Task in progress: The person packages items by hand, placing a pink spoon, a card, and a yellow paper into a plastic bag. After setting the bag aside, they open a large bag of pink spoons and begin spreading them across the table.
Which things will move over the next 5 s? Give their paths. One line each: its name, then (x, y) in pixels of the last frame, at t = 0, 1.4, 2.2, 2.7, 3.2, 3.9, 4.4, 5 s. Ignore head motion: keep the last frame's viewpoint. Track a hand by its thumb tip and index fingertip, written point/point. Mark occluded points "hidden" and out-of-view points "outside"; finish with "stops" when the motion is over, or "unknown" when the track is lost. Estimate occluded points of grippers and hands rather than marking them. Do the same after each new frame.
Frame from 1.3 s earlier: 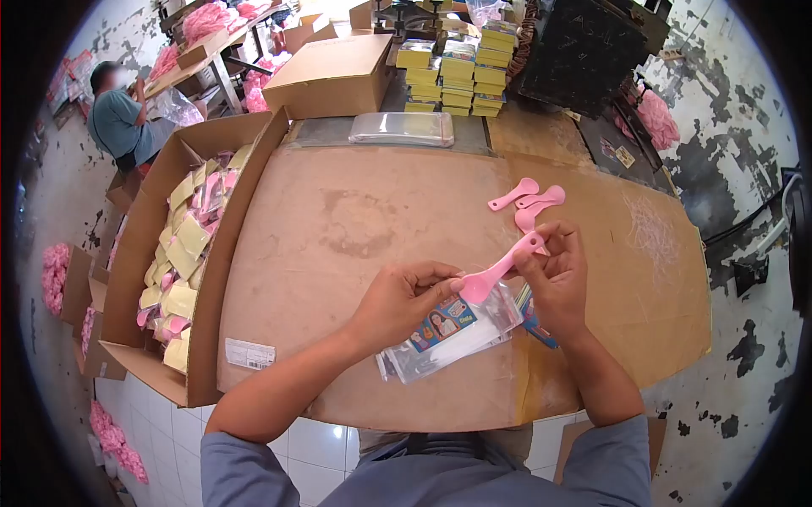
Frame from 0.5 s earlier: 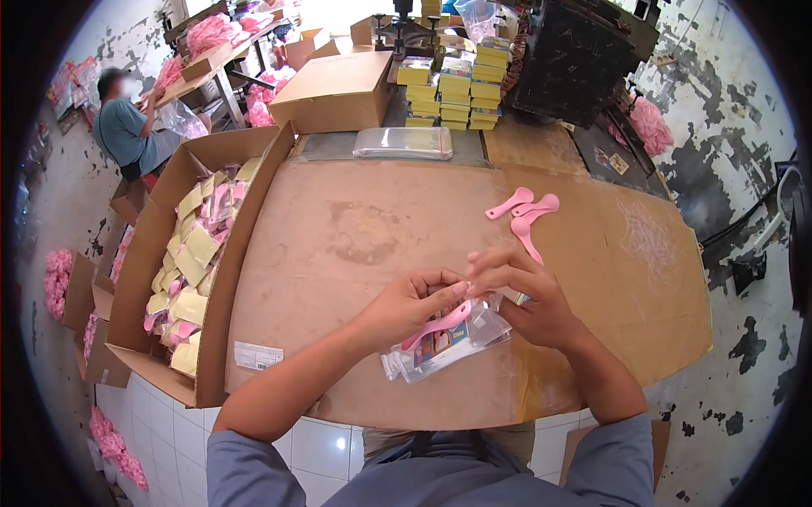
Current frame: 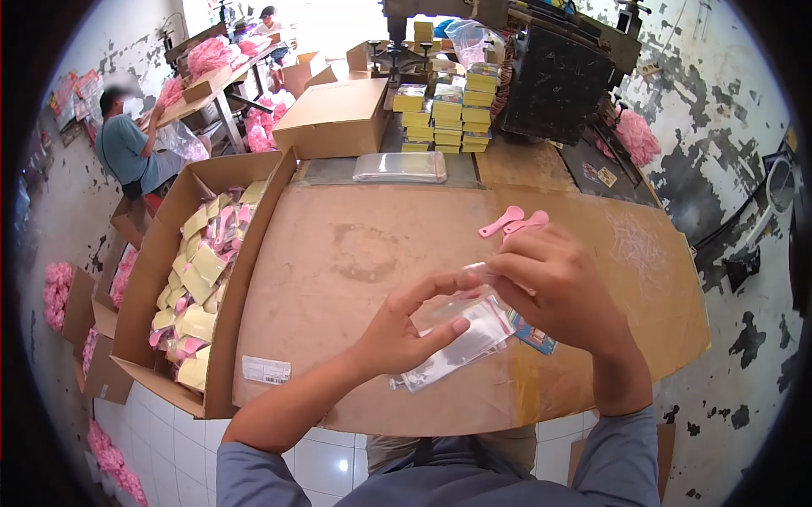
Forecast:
blue printed card with yellow back: hidden (445, 345) (446, 350) (449, 337) (458, 319) (464, 318) stops
clear plastic bag: (454, 307) (447, 338) (446, 345) (451, 332) (458, 317) (464, 318) (464, 325) (466, 325)
left hand: (459, 312)/(468, 285) (456, 306)/(456, 275) (455, 308)/(456, 272) (451, 295)/(456, 274) (450, 285)/(459, 282) (445, 295)/(454, 286) (442, 299)/(457, 291) (448, 296)/(457, 289)
right hand: (501, 277)/(497, 264) (579, 245)/(579, 251) (465, 285)/(464, 271) (671, 238)/(664, 228) (535, 280)/(529, 257) (487, 292)/(479, 289) (493, 294)/(481, 292) (489, 301)/(478, 292)

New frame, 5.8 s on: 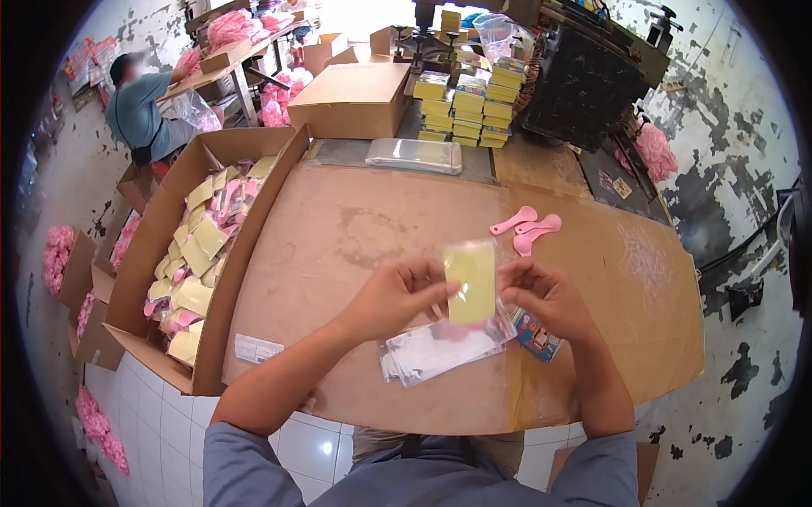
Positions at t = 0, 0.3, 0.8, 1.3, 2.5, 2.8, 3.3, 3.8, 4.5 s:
pink plastic spoon: (457, 328) (241, 135) hidden hidden hidden hidden hidden hidden hidden
blue printed card with yellow back: (469, 284) (224, 170) hidden hidden hidden hidden hidden hidden hidden
clear plastic bag: (469, 290) (226, 165) hidden hidden hidden hidden hidden hidden hidden
blue printed card with yellow back: (538, 337) (538, 337) (537, 329) (540, 329) (480, 343) (487, 344) (497, 340) (497, 343) (507, 322)
clear plastic bag: hidden (454, 339) (454, 339) (456, 340) (443, 337) (440, 340) (435, 322) (438, 321) (445, 346)
left hand: (449, 281)/(451, 278) (314, 188)/(340, 172) (459, 321)/(455, 306) (456, 318)/(457, 309) (453, 314)/(455, 295) (449, 306)/(452, 297) (445, 299)/(449, 285) (448, 294)/(443, 287) (469, 326)/(473, 291)
right hand: (504, 298)/(499, 278) (550, 306)/(548, 283) (542, 329)/(542, 302) (549, 317)/(545, 306) (492, 339)/(486, 333) (491, 340)/(487, 332) (495, 337)/(491, 330) (495, 340)/(491, 333) (504, 320)/(502, 303)

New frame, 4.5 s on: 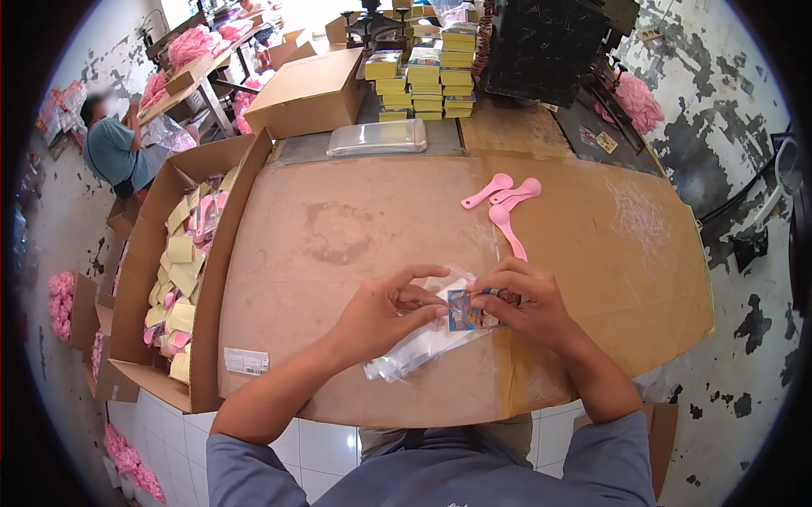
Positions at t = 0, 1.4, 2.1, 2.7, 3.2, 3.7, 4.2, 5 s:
pink plastic spoon: (507, 232) (507, 232) (493, 260) (474, 281) (436, 312) (446, 293) (427, 372) hidden
blue printed card with yellow back: (471, 309) (430, 323) (418, 308) (417, 335) (420, 334) (424, 337) (428, 340) (434, 325)
clear plastic bag: (419, 337) (430, 327) (427, 309) (426, 332) (426, 335) (422, 312) (427, 332) (434, 315)
left hand: (441, 313)/(443, 274) (442, 315)/(444, 289) (433, 298)/(437, 276) (439, 307)/(448, 289) (427, 301)/(445, 289) (429, 308)/(439, 264) (421, 297)/(430, 256) (421, 284)/(429, 251)
right hand: (478, 302)/(474, 284) (465, 311)/(463, 292) (517, 257)/(507, 254) (491, 263)/(480, 252) (481, 266)/(445, 227) (455, 280)/(452, 266) (455, 252)/(454, 237) (664, 225)/(659, 206)

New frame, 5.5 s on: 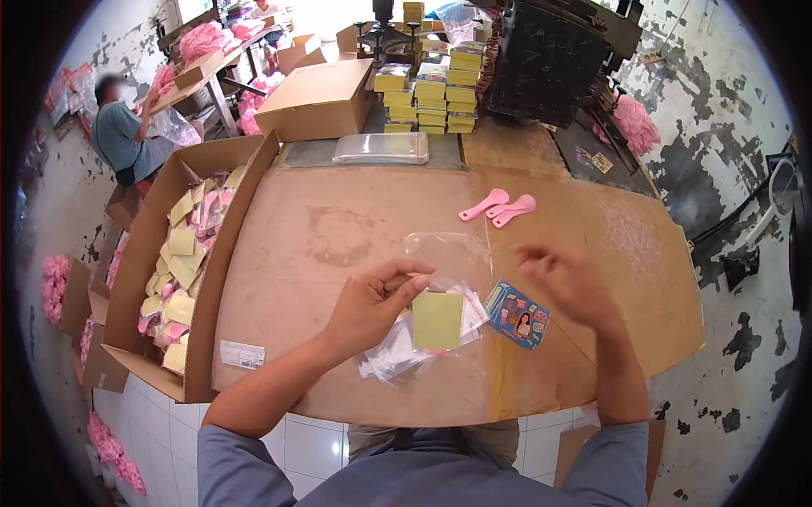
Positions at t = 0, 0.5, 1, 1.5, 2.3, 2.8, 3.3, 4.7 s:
blue printed card with yellow back: (436, 321) (445, 314) (448, 314) (442, 301) hidden hidden hidden hidden
blue printed card with yellow back: (519, 317) (519, 317) (519, 317) (519, 316) (519, 316) (512, 304) (477, 330) (470, 316)
clear plastic bag: hidden hidden hidden hidden (423, 331) (425, 326) (409, 322) (418, 338)
left hand: (421, 281)/(430, 270) (426, 291)/(433, 281) (419, 290)/(432, 281) (417, 282)/(427, 265) (429, 311)/(427, 287) (427, 308)/(425, 297) (407, 277)/(408, 271) (446, 329)/(453, 288)
right hand: (525, 272)/(522, 249) (468, 289)/(461, 280) (480, 291)/(469, 285) (462, 309)/(453, 291) (520, 305)/(520, 291) (518, 291)/(512, 288) (476, 319)/(467, 312) (472, 306)/(470, 294)

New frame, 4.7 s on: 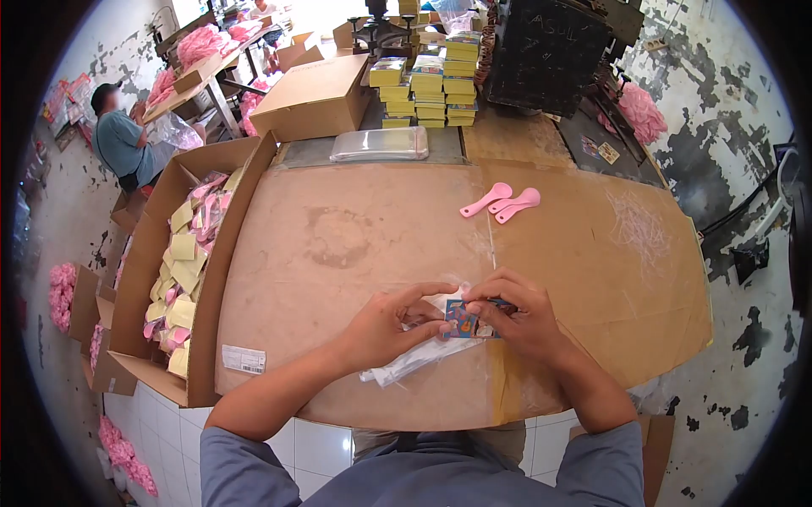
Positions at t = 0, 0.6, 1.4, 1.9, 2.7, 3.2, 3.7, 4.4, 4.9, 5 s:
pink plastic spoon: (486, 199) (486, 199) (486, 199) (467, 233) (478, 254) (453, 272) (464, 265) (409, 338) (464, 303) (454, 296)
blue printed card with yellow back: (469, 319) (465, 327) (426, 331) (419, 323) (419, 332) (416, 339) (413, 334) (418, 343) stops
clear plastic bag: (416, 342) (424, 340) (434, 320) (430, 312) (431, 328) (429, 331) (426, 330) (425, 331) (438, 318) (441, 301)
left hand: (445, 333)/(452, 290) (441, 330)/(451, 291) (435, 311)/(444, 282) (428, 301)/(436, 276) (435, 309)/(442, 291) (432, 304)/(438, 289) (434, 305)/(441, 290) (428, 297)/(436, 291) (428, 320)/(438, 271) (434, 328)/(443, 271)
right hand: (471, 309)/(469, 296) (474, 308)/(473, 288) (487, 262)/(475, 258) (468, 232)/(459, 213) (488, 237)/(498, 199) (467, 258)/(474, 223) (479, 243)/(484, 215) (462, 278)/(449, 267) (482, 286)/(469, 280) (485, 285)/(481, 271)

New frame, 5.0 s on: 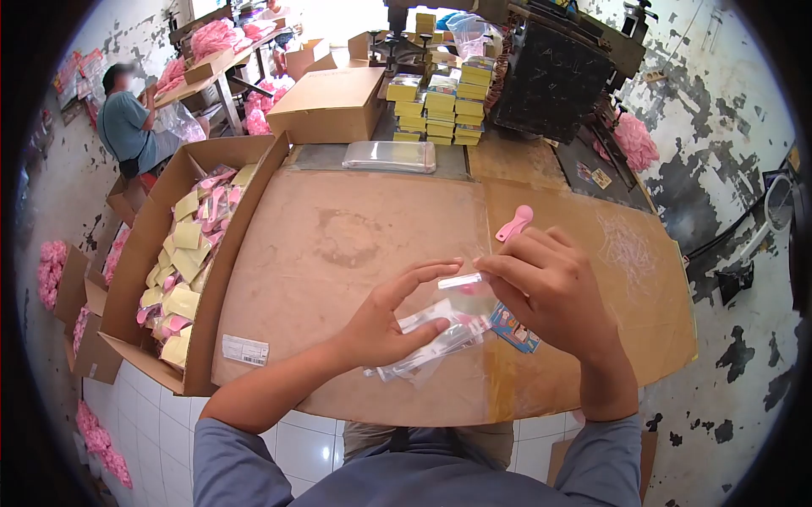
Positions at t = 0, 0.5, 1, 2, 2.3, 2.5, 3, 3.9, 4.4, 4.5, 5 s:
pink plastic spoon: (469, 289) hidden hidden hidden hidden hidden (451, 353) (425, 246) hidden hidden hidden
blue printed card with yellow back: (432, 338) (439, 337) (433, 351) (443, 322) (447, 320) (450, 320) (455, 322) (442, 282) hidden hidden hidden
clear plastic bag: (457, 294) (440, 331) (436, 345) (443, 320) (447, 319) (450, 319) (455, 322) (444, 284) hidden hidden hidden
blue printed card with yellow back: (514, 330) (514, 330) (514, 330) (514, 330) (514, 330) (514, 330) (514, 330) (514, 330) (519, 322) (518, 321) (520, 313)
clear plastic bag: hidden hidden hidden hidden hidden hidden hidden (432, 336) (432, 336) (440, 329) (444, 317)
left hand: (446, 321)/(457, 269) (437, 307)/(445, 270) (440, 323)/(452, 280) (433, 291)/(440, 280) (433, 293)/(442, 283) (431, 298)/(441, 286) (430, 296)/(447, 286) (425, 289)/(430, 279) (438, 312)/(430, 289) (442, 321)/(432, 302) (430, 297)/(432, 275)
right hand: (495, 281)/(493, 269) (473, 274)/(469, 256) (476, 258)/(482, 256) (460, 309)/(451, 285) (470, 296)/(462, 281) (476, 294)/(468, 285) (485, 297)/(475, 292) (489, 290)/(484, 279) (531, 315)/(530, 297) (529, 317)/(528, 302) (529, 294)/(527, 286)

